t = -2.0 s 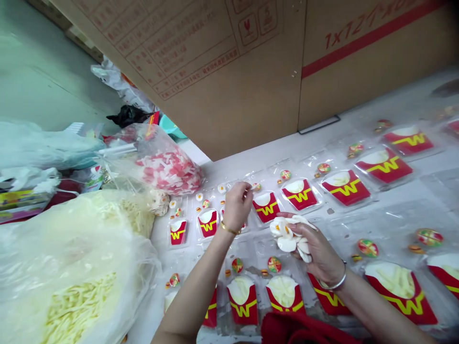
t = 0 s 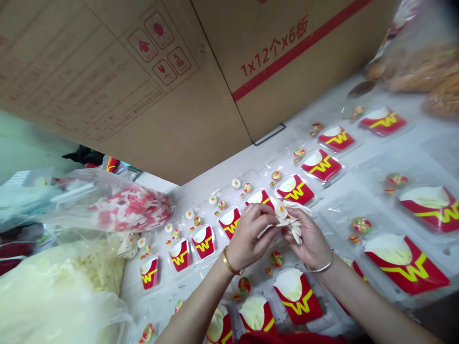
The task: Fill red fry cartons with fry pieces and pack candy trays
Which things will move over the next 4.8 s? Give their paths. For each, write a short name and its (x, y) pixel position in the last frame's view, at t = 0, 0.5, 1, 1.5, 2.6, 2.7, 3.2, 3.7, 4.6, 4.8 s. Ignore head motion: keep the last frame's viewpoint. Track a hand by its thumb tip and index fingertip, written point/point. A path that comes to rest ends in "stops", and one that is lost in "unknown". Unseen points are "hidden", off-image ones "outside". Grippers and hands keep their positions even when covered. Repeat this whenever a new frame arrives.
bunch of fried-egg gummies: (288, 221) (309, 214) (322, 211) (341, 201) (384, 185) (388, 184) (405, 173) (443, 157) outside outside
fried-egg gummy: (280, 211) (262, 171) (263, 164) stops
fried-egg gummy: hidden hidden (304, 196) (286, 158) hidden hidden hidden (291, 140) stops
fried-egg gummy: hidden hidden hidden hidden (323, 149) (311, 123) (309, 118) (307, 114) stops
fried-egg gummy: hidden hidden hidden hidden hidden hidden hidden (411, 151) (354, 83) (353, 87)
left hand: (277, 230)/(280, 224) (262, 169)/(261, 167) (305, 195)/(297, 196) (293, 158)/(291, 155) (335, 139)/(328, 142) (318, 124)/(316, 126) (303, 125)/(308, 126) (421, 155)/(393, 158) (355, 85)/(356, 86) (348, 98)/(347, 103)
right hand: (287, 208)/(284, 208) (307, 203)/(304, 204) (315, 201)/(309, 194) (340, 189)/(332, 185) (387, 170)/(369, 165) (391, 168)/(375, 166) (407, 156)/(390, 156) (452, 139)/(431, 140) outside outside/(457, 153)

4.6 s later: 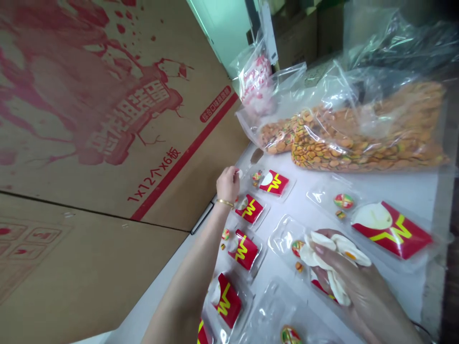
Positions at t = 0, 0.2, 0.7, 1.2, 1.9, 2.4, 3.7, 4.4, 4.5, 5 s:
bunch of fried-egg gummies: (330, 262) (332, 259) (338, 267) (369, 298) (383, 302) (377, 297) outside outside outside outside
fried-egg gummy: (239, 173) (242, 175) (249, 179) stops
fried-egg gummy: hidden hidden hidden (327, 257) hidden hidden (330, 201) stops
fried-egg gummy: hidden hidden hidden hidden hidden hidden (279, 243) (288, 247) stops
fried-egg gummy: hidden hidden hidden hidden hidden hidden hidden (270, 333) (273, 331) (279, 339)
left hand: (239, 176)/(242, 174) (245, 179)/(249, 180) (325, 250)/(328, 243) (340, 255)/(334, 263) (322, 196)/(324, 198) (328, 201)/(328, 202) (290, 260)/(282, 251) outside/(261, 337) outside/(264, 335) outside
right hand: (319, 246)/(318, 235) (320, 241)/(320, 235) (321, 250)/(317, 242) (354, 277)/(337, 260) (370, 269)/(345, 266) (366, 269)/(346, 274) outside/(326, 303) outside outside outside

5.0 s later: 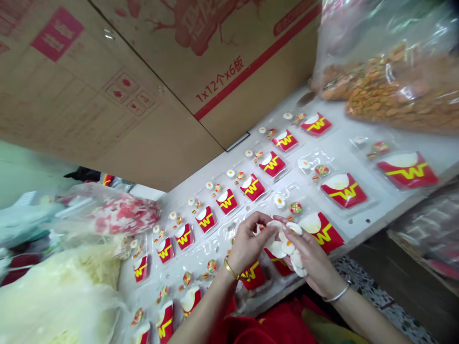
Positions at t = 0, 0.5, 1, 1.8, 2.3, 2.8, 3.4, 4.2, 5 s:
bunch of fried-egg gummies: (290, 246) (282, 262) (259, 297) (236, 291) (218, 311) (212, 311) (196, 330) (180, 343) (166, 340)
fried-egg gummy: (275, 226) (250, 220) (254, 224) stops
fried-egg gummy: hidden hidden hidden (236, 270) (207, 258) (202, 259) (204, 263) stops
fried-egg gummy: hidden hidden hidden hidden hidden hidden hidden (168, 332) (147, 307)
left hand: (272, 225)/(269, 224) (253, 233)/(258, 227) (234, 259)/(231, 256) (223, 280)/(226, 275) (198, 277)/(203, 271) (197, 287)/(202, 273) (172, 283)/(171, 280) (165, 332)/(168, 328) (149, 313)/(156, 302)
right hand: (286, 228)/(278, 216) (272, 255)/(267, 239) (247, 286)/(244, 273) (226, 283)/(233, 262) (208, 300)/(211, 280) (200, 301)/(212, 283) (184, 318)/(191, 303) (165, 331)/(178, 322) (156, 329)/(168, 319)

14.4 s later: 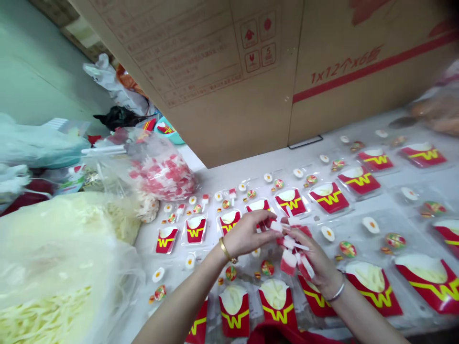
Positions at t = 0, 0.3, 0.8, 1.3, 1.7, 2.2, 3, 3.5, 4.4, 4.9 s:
bunch of red-and-white popsicle candies: (295, 248) (300, 245) (308, 239) (314, 239) (329, 239) (345, 239) (408, 240) (439, 236) outside outside
red-and-white popsicle candy: (277, 226) (274, 215) (256, 183) (255, 178) stops
red-and-white popsicle candy: hidden hidden hidden (294, 209) (283, 171) stops
red-and-white popsicle candy: hidden hidden hidden hidden hidden hidden hidden outside (354, 138) (426, 131)
left hand: (279, 233)/(278, 219) (273, 210)/(275, 205) (255, 188)/(258, 189) (298, 209)/(289, 211) (285, 168)/(282, 169) (325, 186)/(318, 188) (326, 169)/(321, 172) outside (345, 145)/(338, 136) outside
right hand: (286, 229)/(282, 225) (293, 225)/(290, 220) (303, 221)/(299, 220) (308, 217)/(302, 219) (322, 217)/(313, 219) (332, 216)/(324, 220) (404, 211)/(389, 206) (436, 215)/(412, 206) outside/(446, 193) outside/(457, 198)

